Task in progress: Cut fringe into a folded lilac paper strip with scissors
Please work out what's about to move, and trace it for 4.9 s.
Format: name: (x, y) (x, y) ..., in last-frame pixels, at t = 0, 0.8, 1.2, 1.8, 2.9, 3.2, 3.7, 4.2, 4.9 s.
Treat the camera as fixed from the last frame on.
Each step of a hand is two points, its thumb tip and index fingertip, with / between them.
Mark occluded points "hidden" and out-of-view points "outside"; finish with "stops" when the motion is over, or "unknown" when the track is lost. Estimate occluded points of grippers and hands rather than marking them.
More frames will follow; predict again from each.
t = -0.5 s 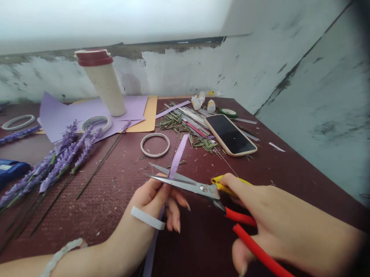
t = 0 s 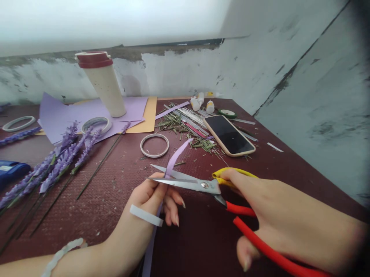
scissors with red and yellow handles: (223, 192) (228, 181) (228, 169) stops
folded lilac paper strip: (160, 205) (165, 211) (185, 208) (191, 207) (194, 214) (194, 214) (196, 212) (193, 210) (194, 207)
left hand: (185, 178)/(171, 191) (194, 184)/(185, 192) (204, 202)/(198, 213) (214, 209)/(202, 219) (201, 211)/(213, 210) (209, 219)/(215, 212) (208, 211)/(213, 216) (207, 207)/(211, 212) (208, 206)/(208, 213)

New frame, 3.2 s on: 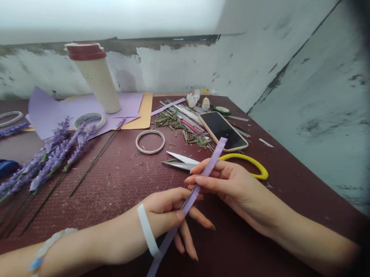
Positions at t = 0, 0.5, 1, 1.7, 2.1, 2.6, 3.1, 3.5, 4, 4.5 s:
folded lilac paper strip: (187, 206) (189, 204) (186, 203) (187, 199) (185, 202) (185, 203) (182, 198) (161, 198) (168, 199) (190, 206)
left hand: (201, 210)/(207, 204) (201, 203)/(206, 208) (199, 199)/(204, 204) (200, 198)/(201, 205) (194, 187)/(201, 203) (197, 198)/(201, 203) (196, 194)/(196, 197) (188, 178)/(175, 177) (196, 184)/(186, 185) (206, 206)/(206, 206)
right hand: (186, 182)/(190, 174) (187, 182)/(192, 177) (187, 182)/(192, 179) (188, 182)/(196, 177) (188, 179)/(197, 175) (188, 178)/(196, 175) (190, 172)/(190, 169) (208, 172)/(213, 169) (204, 167)/(209, 167) (184, 191)/(191, 192)

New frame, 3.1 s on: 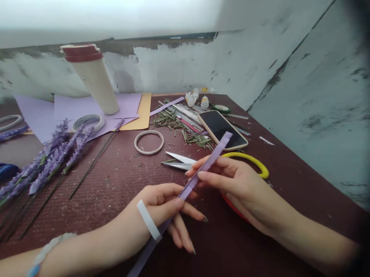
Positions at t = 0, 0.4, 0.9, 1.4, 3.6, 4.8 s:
scissors with red and yellow handles: (223, 158) (223, 158) (223, 158) (223, 158) (243, 167) hidden
folded lilac paper strip: (181, 200) (159, 200) (166, 201) (188, 208) (152, 197) (155, 197)
left hand: (194, 195)/(195, 198) (187, 179)/(174, 177) (194, 186)/(184, 186) (204, 208)/(205, 207) (172, 170)/(166, 172) (178, 172)/(171, 179)
right hand: (188, 173)/(188, 170) (208, 172)/(212, 169) (202, 168)/(208, 167) (182, 193)/(190, 193) (243, 183)/(240, 175) unknown

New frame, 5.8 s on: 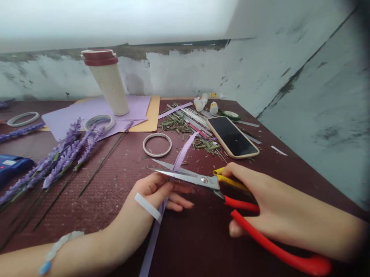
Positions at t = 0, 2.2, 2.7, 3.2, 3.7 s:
right hand: (221, 220)/(217, 188) (224, 234)/(217, 190) (227, 253)/(224, 199) unknown

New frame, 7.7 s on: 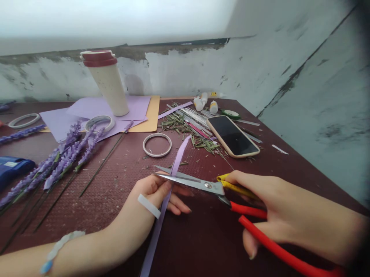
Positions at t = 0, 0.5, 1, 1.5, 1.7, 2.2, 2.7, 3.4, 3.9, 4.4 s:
scissors with red and yellow handles: (227, 195) (228, 191) (229, 188) (227, 186) (228, 188) (227, 189) (229, 190) (227, 188) (227, 191) hidden
left hand: (190, 175)/(181, 189) (190, 179)/(181, 187) (181, 179)/(178, 184) (188, 174)/(178, 187) (187, 172)/(176, 187) (190, 173)/(180, 185) (194, 173)/(180, 185) (191, 174)/(180, 187) (190, 171)/(176, 183) (195, 175)/(181, 188)
right hand: (235, 248)/(232, 217) (233, 225)/(232, 207) (232, 224)/(231, 201) (236, 241)/(225, 195) (239, 248)/(227, 198) (242, 254)/(230, 206) (242, 253)/(232, 209) (228, 219)/(224, 199) (242, 249)/(220, 194) unknown

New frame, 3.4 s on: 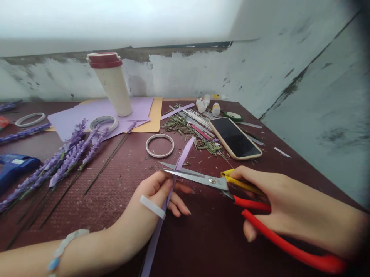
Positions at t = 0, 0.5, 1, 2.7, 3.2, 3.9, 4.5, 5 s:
scissors with red and yellow handles: (230, 189) (229, 192) hidden hidden (241, 176) stops
folded lilac paper strip: (166, 202) (166, 202) (168, 200) (164, 205) (194, 219) (204, 224) (202, 223) (203, 220)
left hand: (195, 174)/(183, 187) (194, 171)/(180, 183) (198, 175)/(185, 188) (188, 170)/(175, 178) (227, 211)/(206, 217) (235, 235)/(216, 229) (230, 227)/(217, 226) (220, 225)/(216, 224)
right hand: (231, 219)/(226, 200) (244, 250)/(222, 195) unknown

